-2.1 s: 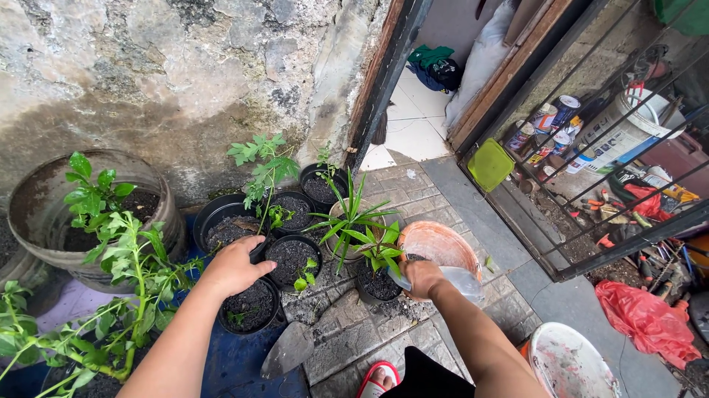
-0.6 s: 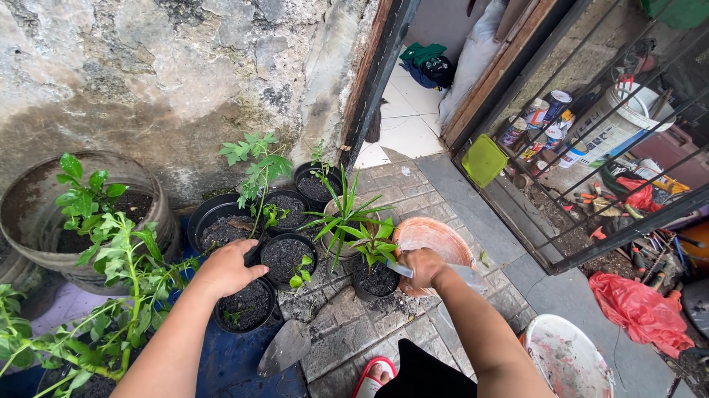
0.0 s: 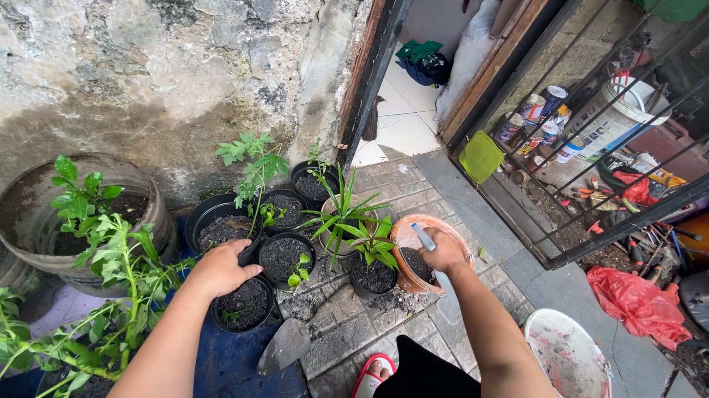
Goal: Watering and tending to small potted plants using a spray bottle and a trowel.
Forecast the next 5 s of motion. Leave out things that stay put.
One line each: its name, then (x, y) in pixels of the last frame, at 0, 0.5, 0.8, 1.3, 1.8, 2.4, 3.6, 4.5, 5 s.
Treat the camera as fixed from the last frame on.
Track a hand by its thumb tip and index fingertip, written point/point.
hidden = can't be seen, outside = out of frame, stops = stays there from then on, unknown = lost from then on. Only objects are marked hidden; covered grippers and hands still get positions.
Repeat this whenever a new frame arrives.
clear spray bottle with blue nozzle: (440, 266) (429, 293) (431, 291) (427, 307) (435, 308) (449, 304) (423, 305) stops
left hand: (257, 269)/(247, 245) (253, 273)/(245, 247) (253, 273)/(245, 247) (250, 275)/(244, 248) (252, 279)/(248, 252) stops
right hand: (423, 253)/(420, 242) (407, 286)/(399, 280) (411, 290)/(405, 289) (403, 308)/(399, 297) (408, 310)/(412, 305) (408, 311)/(409, 307) (400, 305)/(397, 301) (403, 299)/(398, 294) (402, 299)/(401, 288)

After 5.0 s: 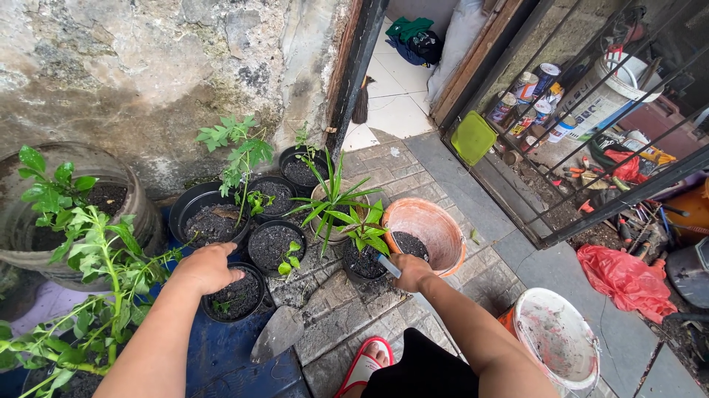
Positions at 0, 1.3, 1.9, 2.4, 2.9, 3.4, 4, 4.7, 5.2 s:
clear spray bottle with blue nozzle: (415, 289) (308, 249) (288, 235) (275, 239) (262, 233) (279, 220) (299, 223) (332, 227) (334, 229)
left hand: (239, 271)/(233, 246) (76, 268)/(72, 261) (114, 297)/(101, 281) (149, 290)/(134, 274) (148, 274)/(138, 269) (148, 234)/(156, 241) (151, 248)/(151, 247) (134, 275)/(126, 270) (133, 271)/(123, 266)
right hand: (395, 283)/(393, 272) (266, 238)/(265, 230) (249, 229)/(252, 222) (238, 232)/(236, 227) (227, 229)/(230, 224) (249, 213)/(253, 210) (266, 213)/(271, 210) (301, 203)/(302, 199) (302, 208)/(305, 205)

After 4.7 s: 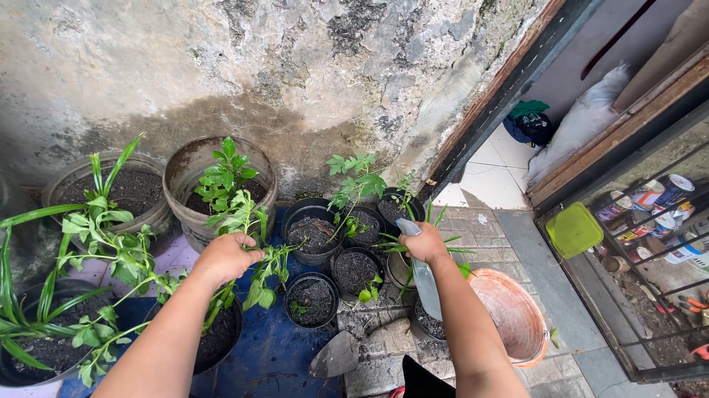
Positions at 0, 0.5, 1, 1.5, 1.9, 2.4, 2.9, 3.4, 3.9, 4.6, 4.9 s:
clear spray bottle with blue nozzle: (422, 273) (423, 275) (408, 275) (352, 281) (341, 270) (334, 304) (325, 320) (300, 326) stops
left hand: (262, 257)/(254, 251) (261, 254)/(252, 246) (257, 253)/(247, 245) (202, 251)/(193, 243) (159, 265)/(149, 259) (153, 283)/(145, 274) (144, 277)/(136, 270) (167, 304)/(162, 291) stops
right hand: (400, 241)/(401, 238) (399, 247)/(401, 245) (382, 249)/(379, 242) (317, 261)/(315, 255) (313, 253)/(312, 246) (297, 302)/(292, 298) (285, 326)/(288, 319) (259, 330)/(261, 321) (254, 342)/(255, 336) (258, 348)/(257, 341) (268, 350)/(264, 347)

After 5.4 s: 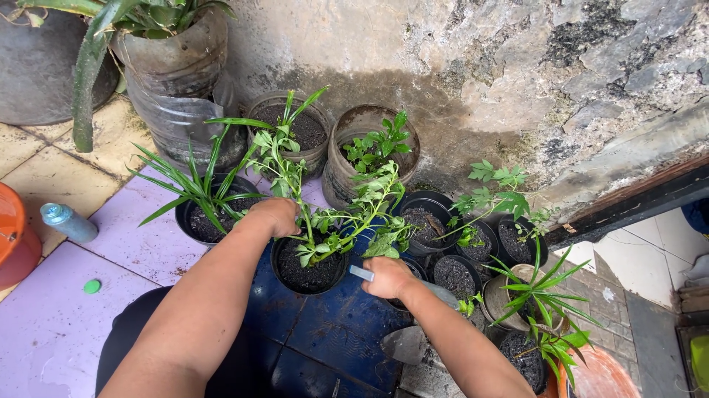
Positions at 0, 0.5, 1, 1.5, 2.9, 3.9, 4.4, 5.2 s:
clear spray bottle with blue nozzle: (412, 287) (392, 293) (387, 294) (385, 286) (360, 263) (298, 269) (306, 278) (322, 269)
left hand: (298, 229)/(296, 216) (299, 229)/(297, 216) (300, 230)/(296, 217) (299, 230)/(296, 216) (214, 166)/(213, 169) (132, 214)/(131, 223) (164, 214)/(166, 217) (177, 212)/(178, 218)
right hand: (367, 288)/(367, 285) (360, 287)/(363, 282) (357, 287)/(357, 282) (348, 273)/(353, 269) (322, 244)/(320, 240) (265, 250)/(266, 245) (272, 258)/(271, 254) (292, 241)/(295, 238)

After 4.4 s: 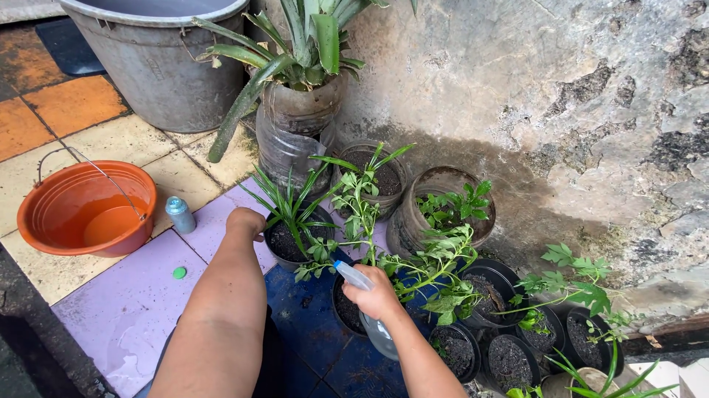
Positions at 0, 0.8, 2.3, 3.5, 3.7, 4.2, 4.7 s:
clear spray bottle with blue nozzle: (373, 316) (388, 311) (382, 307) (382, 302) (378, 299) (381, 301) (387, 305)
left hand: (259, 225)/(258, 228) (269, 226)/(267, 231) (260, 221)/(262, 227) (256, 214)/(248, 217) (256, 215)/(246, 218) (257, 204)/(256, 202) (243, 201)/(242, 199)
right hand: (347, 289)/(347, 285) (367, 277)/(369, 275) (361, 284)/(360, 278) (363, 278)/(364, 273) (361, 277)/(361, 270) (364, 275)/(365, 269) (368, 276)/(368, 273)

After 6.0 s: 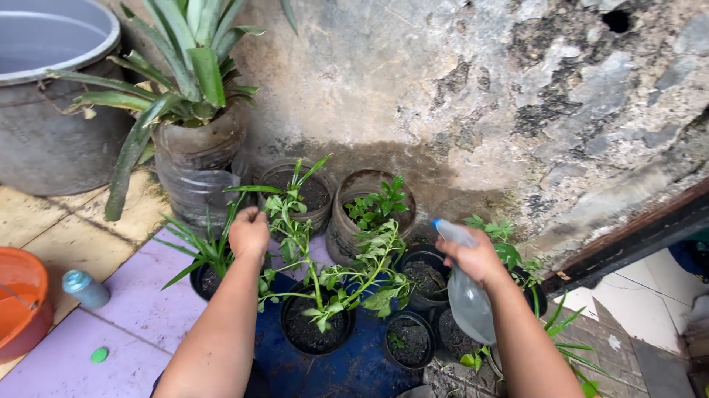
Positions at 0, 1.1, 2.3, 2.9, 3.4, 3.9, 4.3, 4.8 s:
clear spray bottle with blue nozzle: (468, 287) (462, 313) (455, 313) (452, 310) (459, 314) (461, 312) (501, 326) (511, 323)
left hand: (262, 217)/(259, 214) (299, 267)/(289, 260) (294, 265)/(287, 256) (304, 243)/(299, 231) (302, 245)/(297, 235) (301, 247)/(298, 238) stops
right hand: (437, 246)/(438, 241) (444, 278)/(442, 269) (436, 275)/(436, 273) (437, 272)/(436, 270) (439, 276)/(439, 273) (446, 273)/(445, 271) (504, 279)/(507, 284) (516, 279)/(518, 283)

